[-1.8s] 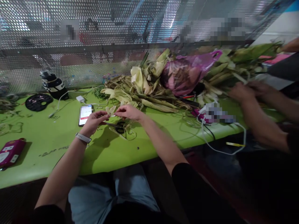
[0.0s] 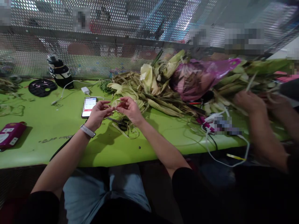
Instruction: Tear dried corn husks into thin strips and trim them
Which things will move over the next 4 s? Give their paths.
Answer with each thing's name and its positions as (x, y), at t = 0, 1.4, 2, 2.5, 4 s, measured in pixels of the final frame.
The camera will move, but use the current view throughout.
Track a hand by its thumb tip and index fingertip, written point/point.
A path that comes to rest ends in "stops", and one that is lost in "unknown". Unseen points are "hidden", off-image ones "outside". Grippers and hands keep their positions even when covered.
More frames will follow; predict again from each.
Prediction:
left hand: (114, 109)/(109, 104) (115, 111)/(111, 109) (116, 111)/(112, 110) (113, 109)/(113, 107) (116, 111)/(115, 110)
right hand: (116, 109)/(120, 101) (117, 109)/(113, 107) (118, 110)/(114, 109) (118, 109)/(117, 100) (118, 110)/(112, 98)

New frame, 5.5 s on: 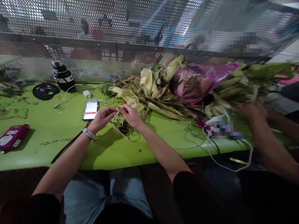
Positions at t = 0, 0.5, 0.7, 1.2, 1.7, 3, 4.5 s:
left hand: (117, 114)/(117, 112) (114, 110)/(114, 110) (113, 109)/(113, 109) (112, 106)/(112, 117) (116, 111)/(114, 118) (122, 116)/(120, 117) (114, 110)/(114, 110)
right hand: (119, 108)/(120, 113) (118, 110)/(118, 110) (117, 112)/(116, 111) (117, 113)/(117, 112) (121, 106)/(120, 110) (120, 106)/(119, 106) (117, 108)/(117, 109)

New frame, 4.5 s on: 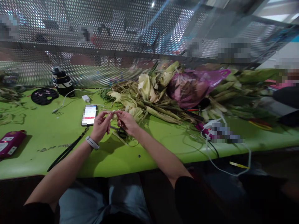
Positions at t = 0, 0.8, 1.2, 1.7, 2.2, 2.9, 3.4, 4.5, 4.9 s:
left hand: (112, 115)/(113, 115) (115, 121)/(117, 118) (115, 118)/(115, 117) (111, 114)/(109, 117) (116, 117)/(115, 122) (108, 113)/(111, 117) (108, 113)/(111, 116) (110, 113)/(113, 115) (109, 111)/(115, 116)
right hand: (116, 113)/(115, 114) (116, 114)/(118, 118) (116, 113)/(118, 116) (120, 112)/(120, 115) (117, 113)/(119, 116) (109, 122)/(109, 123) (109, 124)/(112, 126) stops

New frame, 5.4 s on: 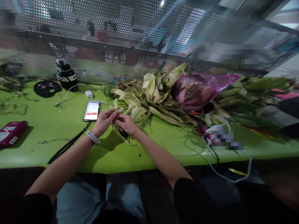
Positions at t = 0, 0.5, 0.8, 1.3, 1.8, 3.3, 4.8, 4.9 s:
small knotted corn husk strip: (116, 111) (120, 117) (121, 116) (120, 113) (120, 114) (120, 113) (122, 117) (122, 117)
left hand: (119, 113)/(119, 114) (124, 121)/(125, 119) (124, 122)/(125, 122) (117, 110)/(119, 116) (120, 116)/(120, 120) (120, 116)/(120, 119) (122, 119)/(121, 122) (122, 120)/(121, 123)
right hand: (112, 121)/(115, 122) (119, 113)/(118, 112) (119, 113)/(120, 113) (124, 108)/(125, 114) (124, 107)/(128, 113) (130, 107)/(130, 106) (124, 119)/(126, 121) (124, 117)/(126, 120)

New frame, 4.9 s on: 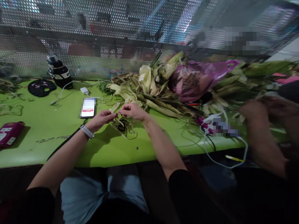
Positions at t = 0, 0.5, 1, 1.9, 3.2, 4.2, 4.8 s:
small knotted corn husk strip: (117, 112) (117, 107) (115, 109) (114, 108) (111, 109) (113, 114) (115, 113)
left hand: (117, 115)/(117, 118) (114, 109)/(116, 111) (113, 110)/(113, 108) (114, 111)/(113, 108) (112, 111)/(110, 111) (119, 119)/(117, 120) (117, 116)/(118, 118)
right hand: (118, 112)/(122, 115) (127, 96)/(130, 99) (107, 117)/(110, 121) (119, 101)/(118, 109) (110, 115)/(113, 117) (111, 114)/(109, 112) (114, 109)/(114, 111)

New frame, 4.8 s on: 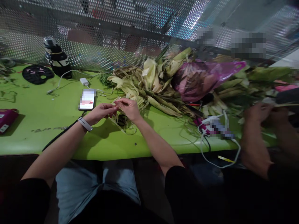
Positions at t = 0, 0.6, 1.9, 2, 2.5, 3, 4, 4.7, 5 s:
small knotted corn husk strip: (115, 107) (115, 103) (110, 103) (111, 104) (111, 102) (112, 100) (109, 99) (109, 101) (112, 104)
left hand: (117, 110)/(117, 112) (110, 99)/(111, 101) (108, 103)/(107, 103) (109, 104)/(109, 103) (107, 98)/(108, 97) (106, 94)/(108, 102) (109, 100)/(106, 97) (110, 103)/(109, 100) (112, 109)/(114, 105)
right hand: (115, 102)/(114, 104) (119, 97)/(120, 102) (117, 101)/(118, 101) (118, 100)/(117, 100) (115, 103)/(116, 102) (118, 99)/(118, 98) (111, 105)/(112, 105) (112, 105)/(111, 106) (113, 104)/(113, 105)

